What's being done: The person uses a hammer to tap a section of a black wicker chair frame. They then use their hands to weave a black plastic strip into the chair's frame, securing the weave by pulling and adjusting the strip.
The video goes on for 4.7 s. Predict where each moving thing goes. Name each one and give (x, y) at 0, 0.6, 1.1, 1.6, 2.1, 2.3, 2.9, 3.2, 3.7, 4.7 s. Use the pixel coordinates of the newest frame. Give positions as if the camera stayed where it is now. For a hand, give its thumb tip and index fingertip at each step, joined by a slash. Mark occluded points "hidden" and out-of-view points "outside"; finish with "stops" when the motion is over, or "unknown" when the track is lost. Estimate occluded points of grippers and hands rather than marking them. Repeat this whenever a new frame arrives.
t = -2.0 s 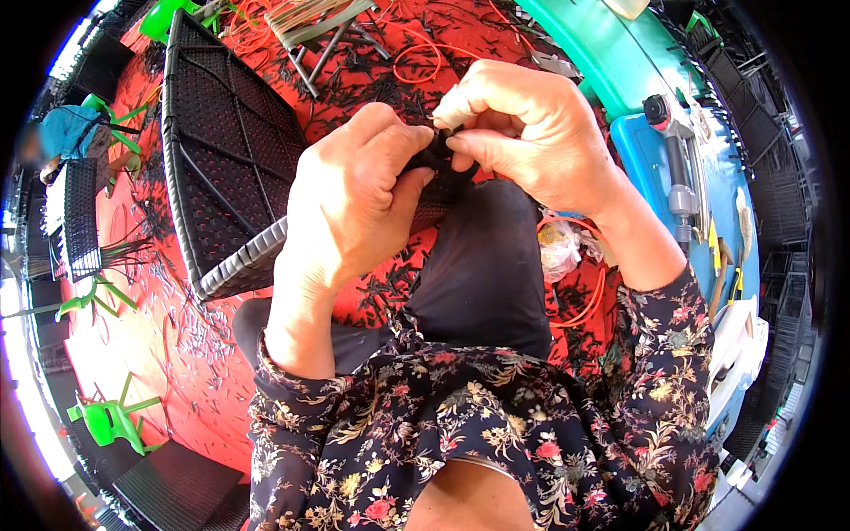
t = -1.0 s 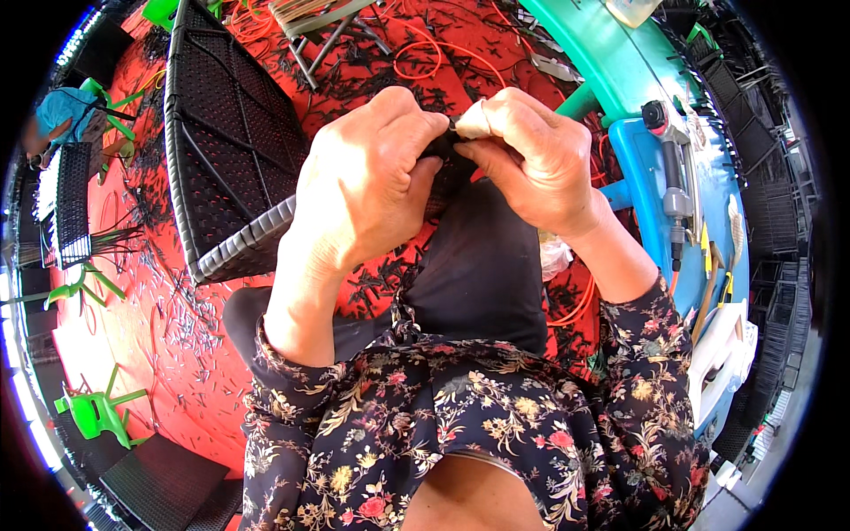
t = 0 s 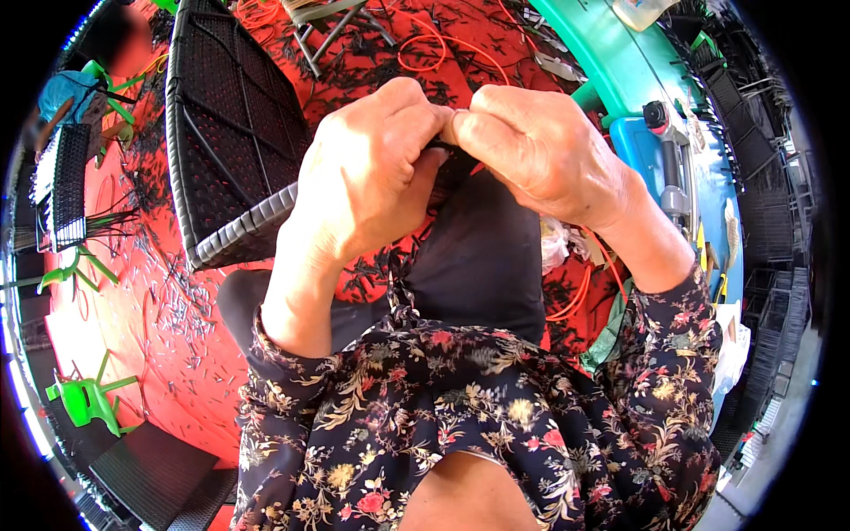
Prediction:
black wicker chair frame: (263, 153) (269, 196) (282, 198) (282, 184) (278, 182) (289, 193) (281, 209) (279, 191) (279, 205) (302, 184)
left hand: (426, 151)/(443, 124) (421, 138)/(421, 118) (433, 141)/(444, 126) (426, 128)/(437, 113) (435, 134)/(430, 114) (435, 160)/(417, 143) (331, 238)/(311, 199) (348, 216)/(336, 176) (355, 228)/(338, 185) (357, 211)/(338, 162)
right hand: (473, 150)/(484, 142) (461, 128)/(470, 118) (483, 149)/(469, 141) (472, 143)/(475, 119) (451, 141)/(449, 113) (469, 114)/(462, 90) (362, 204)/(333, 213) (349, 200)/(319, 206) (352, 200)/(333, 211) (364, 181)/(362, 184)

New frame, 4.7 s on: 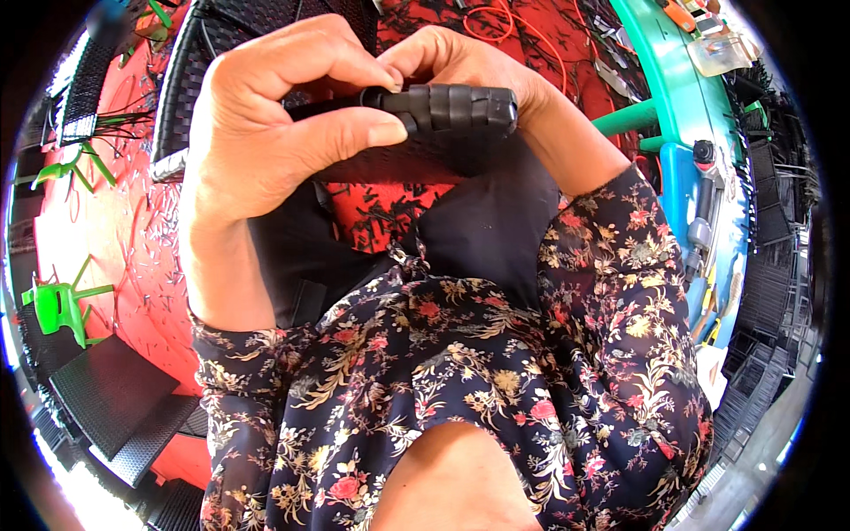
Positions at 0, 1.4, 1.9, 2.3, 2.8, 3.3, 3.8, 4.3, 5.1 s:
black wicker chair frame: (332, 104) (287, 111) (289, 92) (289, 85) (287, 81) (292, 76) (348, 141) (350, 136) (351, 115)
left hand: (383, 144)/(377, 90) (387, 208)/(388, 163) (415, 185)/(396, 122) (408, 188)/(401, 130) (415, 184)/(399, 119) (396, 163)/(419, 92) (401, 96)/(404, 97) (406, 92)/(396, 97) (401, 36)/(398, 30)
right hand: (397, 118)/(394, 122) (400, 164)/(382, 166) (399, 139)/(404, 141) (387, 146)/(372, 145) (401, 135)/(401, 138) (406, 138)/(391, 136) (410, 112)/(385, 114) (408, 98)/(390, 104) (496, 55)/(440, 33)

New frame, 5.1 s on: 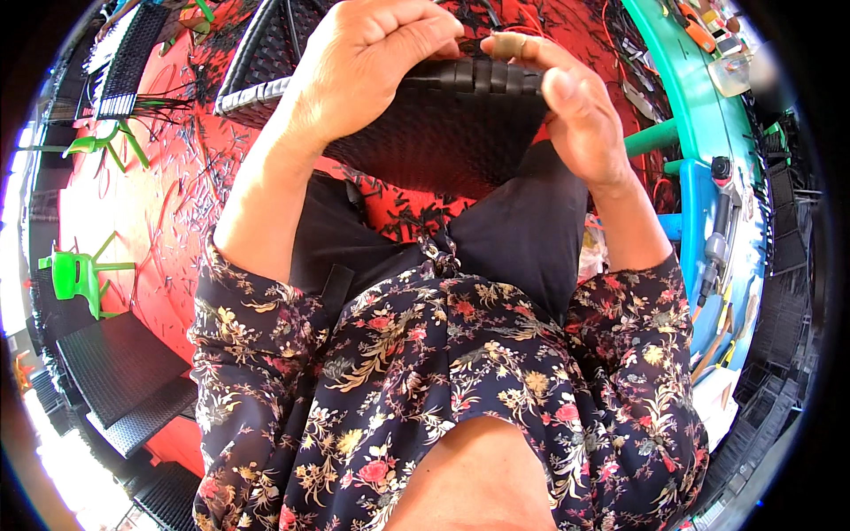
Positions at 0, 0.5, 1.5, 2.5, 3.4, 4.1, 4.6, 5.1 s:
black wicker chair frame: (405, 113) (356, 93) (351, 35) (386, 109) outside (260, 61) (372, 131) (351, 148)
left hand: (454, 46)/(451, 40) (236, 86)/(213, 77) (250, 84)/(272, 72) (240, 141)/(260, 163) (144, 152)/(166, 151) (85, 232)/(81, 185) (370, 137)/(359, 77) (321, 212)/(325, 117)
right hand: (538, 68)/(488, 46) (537, 102)/(512, 63) (329, 98)/(333, 78) (603, 353)/(598, 337) (612, 170)/(596, 137) (517, 60)/(529, 71) (432, 124)/(450, 108) (457, 68)/(408, 36)

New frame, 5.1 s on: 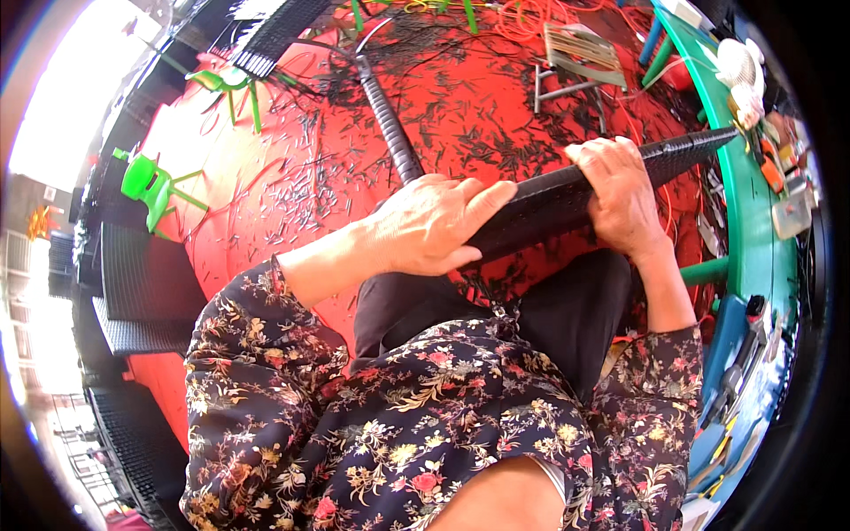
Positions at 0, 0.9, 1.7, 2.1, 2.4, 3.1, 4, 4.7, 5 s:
black wicker chair frame: (511, 212) (596, 261) (606, 241) (600, 238) (599, 240) (595, 240) (614, 235) (604, 237) (599, 232)
black plastic strip: hidden (468, 146) (468, 146) (542, 174) (562, 177) (554, 171) (557, 211) (552, 180) (570, 169)
left hand: (470, 250)/(507, 183) (420, 239)/(414, 198) (512, 241)/(519, 224) (503, 233)/(513, 192) (519, 244)/(521, 198) (503, 225)/(508, 181) (527, 247)/(512, 208) (530, 245)/(522, 246) (527, 216)/(537, 195)
right hand: (598, 183)/(575, 146) (712, 194)/(705, 174) (673, 130)/(677, 107) (532, 194)/(539, 189) (545, 185)/(546, 200) (539, 175)/(537, 189) (537, 228)/(532, 222) (537, 206)/(528, 190) (544, 178)/(548, 193)

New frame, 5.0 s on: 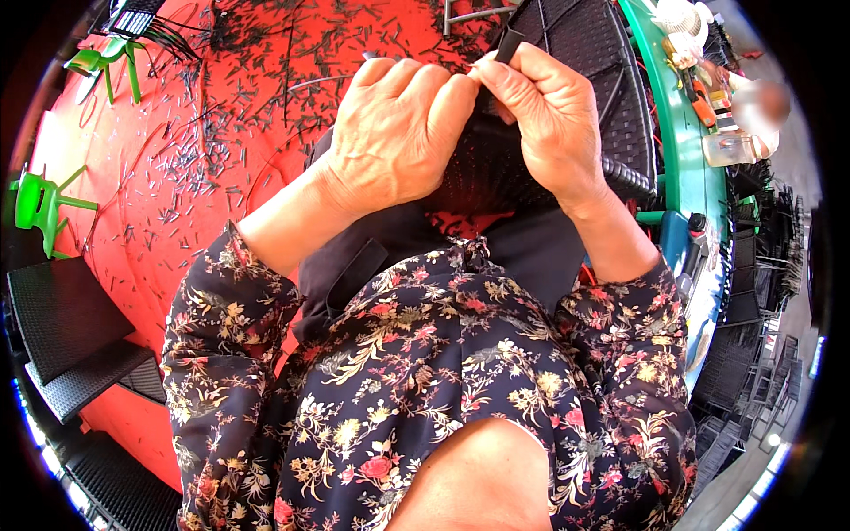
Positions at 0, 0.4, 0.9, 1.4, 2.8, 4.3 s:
black wicker chair frame: (551, 133) (537, 139) (530, 120) (533, 151) (545, 161) (545, 160)
black plastic strip: (497, 69) (535, 103) (553, 137) (494, 93) (459, 118) (455, 132)
left hand: (453, 117)/(467, 89) (464, 110)/(481, 90) (470, 128)/(492, 104) (489, 162)/(474, 100) (467, 167)/(446, 105) (456, 150)/(461, 110)
right hand: (478, 66)/(481, 86) (525, 86)/(511, 103) (526, 136)/(537, 172) (482, 68)/(499, 84) (464, 103)/(447, 98) (457, 128)/(456, 128)

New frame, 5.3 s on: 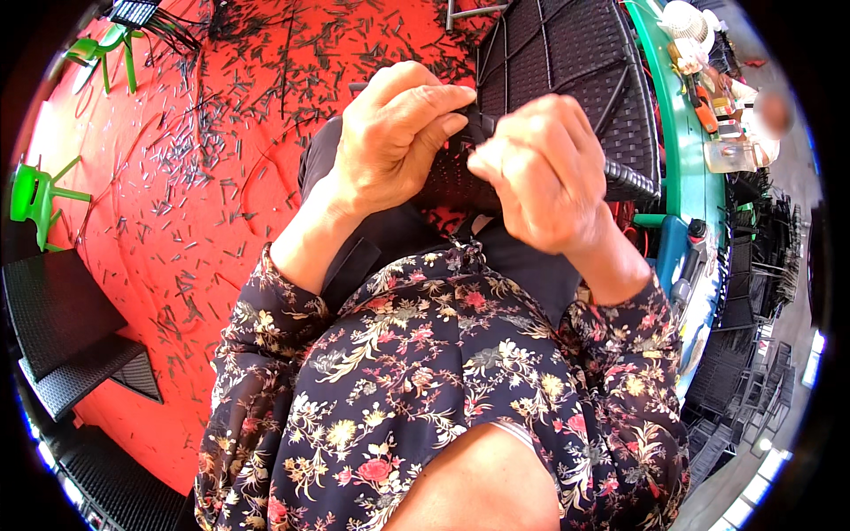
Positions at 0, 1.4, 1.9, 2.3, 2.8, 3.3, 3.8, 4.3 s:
black wicker chair frame: (538, 119) (520, 141) (506, 145) (514, 139) (510, 145) (504, 145) (497, 148) (497, 148)
black plastic strip: (481, 133) (502, 157) (495, 176) (488, 168) (486, 153) (483, 138) (494, 140) (505, 142)
left hand: (457, 117)/(467, 96) (472, 111)/(477, 105) (480, 115)/(481, 108) (473, 112)/(474, 106) stops
right hand: (478, 171)/(487, 157) (498, 158)/(506, 175) (491, 160)/(493, 87) (490, 169)/(484, 107) (489, 134)/(488, 74) (492, 138)/(484, 120) (496, 132)/(497, 134) (497, 132)/(495, 129)

